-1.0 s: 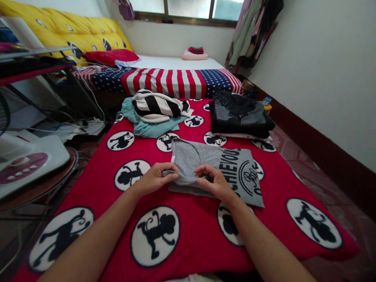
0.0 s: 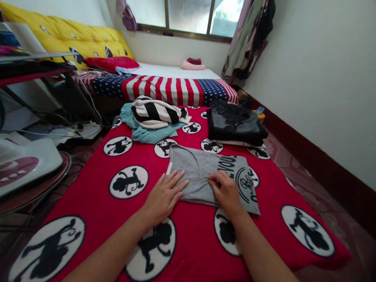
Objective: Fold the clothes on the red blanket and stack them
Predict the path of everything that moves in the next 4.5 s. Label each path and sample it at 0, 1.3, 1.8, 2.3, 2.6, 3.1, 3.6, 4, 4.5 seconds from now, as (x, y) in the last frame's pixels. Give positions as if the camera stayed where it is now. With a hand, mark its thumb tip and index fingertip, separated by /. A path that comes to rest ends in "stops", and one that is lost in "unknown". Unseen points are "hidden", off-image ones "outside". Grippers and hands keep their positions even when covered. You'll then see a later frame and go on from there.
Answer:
gray printed T-shirt: (211, 175) (210, 178) (229, 199) (269, 68) (257, 68) (234, 115) stops
left hand: (182, 194)/(191, 182) (198, 182)/(207, 170) (171, 164)/(171, 155) stops
right hand: (210, 181)/(209, 182) (243, 188)/(236, 179) (274, 205)/(260, 190) (335, 22)/outside (271, 73)/(275, 69) (190, 160)/(189, 157) (190, 162)/(187, 159) stops

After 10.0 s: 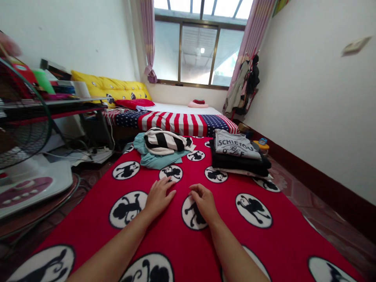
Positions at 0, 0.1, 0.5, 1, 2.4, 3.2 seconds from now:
black and white striped shirt: (167, 142) (167, 142) (173, 141) (172, 140) (194, 185) (167, 161)
left hand: (175, 191)/(176, 183) (175, 190)/(177, 183) (169, 145)/(167, 132) (167, 147)/(164, 139) (169, 176)/(167, 171) (164, 125)/(151, 108)
right hand: (193, 192)/(189, 189) (192, 192)/(189, 189) (193, 191)/(189, 190) (192, 191)/(188, 189) (219, 177)/(217, 175) (226, 181)/(226, 176)

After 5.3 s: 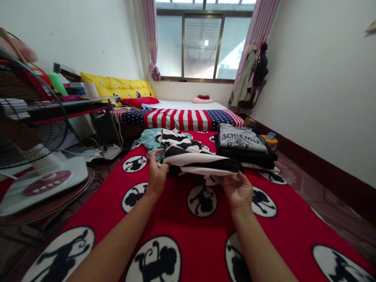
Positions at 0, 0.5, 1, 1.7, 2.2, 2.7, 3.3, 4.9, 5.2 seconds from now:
black and white striped shirt: (197, 161) (192, 166) (192, 191) (179, 202) (157, 226) (184, 203) (188, 208) (177, 174) (178, 182)
left hand: (170, 162)/(165, 149) (207, 207)/(210, 178) (185, 165)/(190, 156) (153, 174)/(146, 170) (91, 192)/(83, 185) unknown

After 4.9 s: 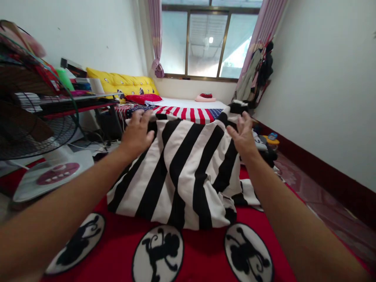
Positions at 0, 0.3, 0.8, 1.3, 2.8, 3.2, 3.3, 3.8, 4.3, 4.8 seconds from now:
black and white striped shirt: (182, 168) (181, 177) (180, 178) (181, 178) (186, 166) (183, 185) (184, 183) (181, 182) (180, 186) (179, 189)
left hand: (159, 133)/(158, 123) (177, 191)/(178, 178) (158, 217)/(165, 201) (126, 202)/(134, 193) unknown
right hand: (228, 129)/(238, 114) (219, 184)/(217, 177) (226, 217)/(226, 202) (235, 203)/(230, 200) (254, 191)/(248, 185) (244, 205)/(243, 183) (240, 203)/(234, 180) (292, 202)/(286, 201) (230, 189)/(230, 180) (235, 187)/(234, 185)

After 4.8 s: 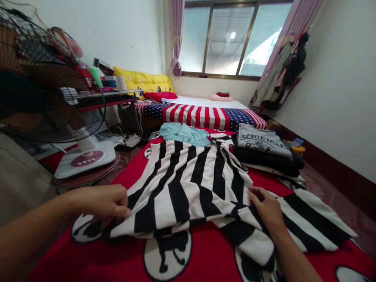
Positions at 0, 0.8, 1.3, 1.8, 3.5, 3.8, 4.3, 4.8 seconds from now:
black and white striped shirt: (191, 186) (199, 187) (195, 175) (198, 177) (200, 189) (194, 184) (192, 184) (192, 178)
left hand: (132, 211)/(118, 220) (174, 155)/(174, 148) (172, 121)/(171, 114) (192, 165)/(191, 155) (149, 197)/(152, 197) (139, 186)/(138, 186) (142, 187)/(146, 178) (121, 187)/(119, 183)
right hand: (250, 193)/(248, 190) (245, 184)/(255, 175) (250, 152)/(254, 148) (222, 176)/(224, 166) unknown

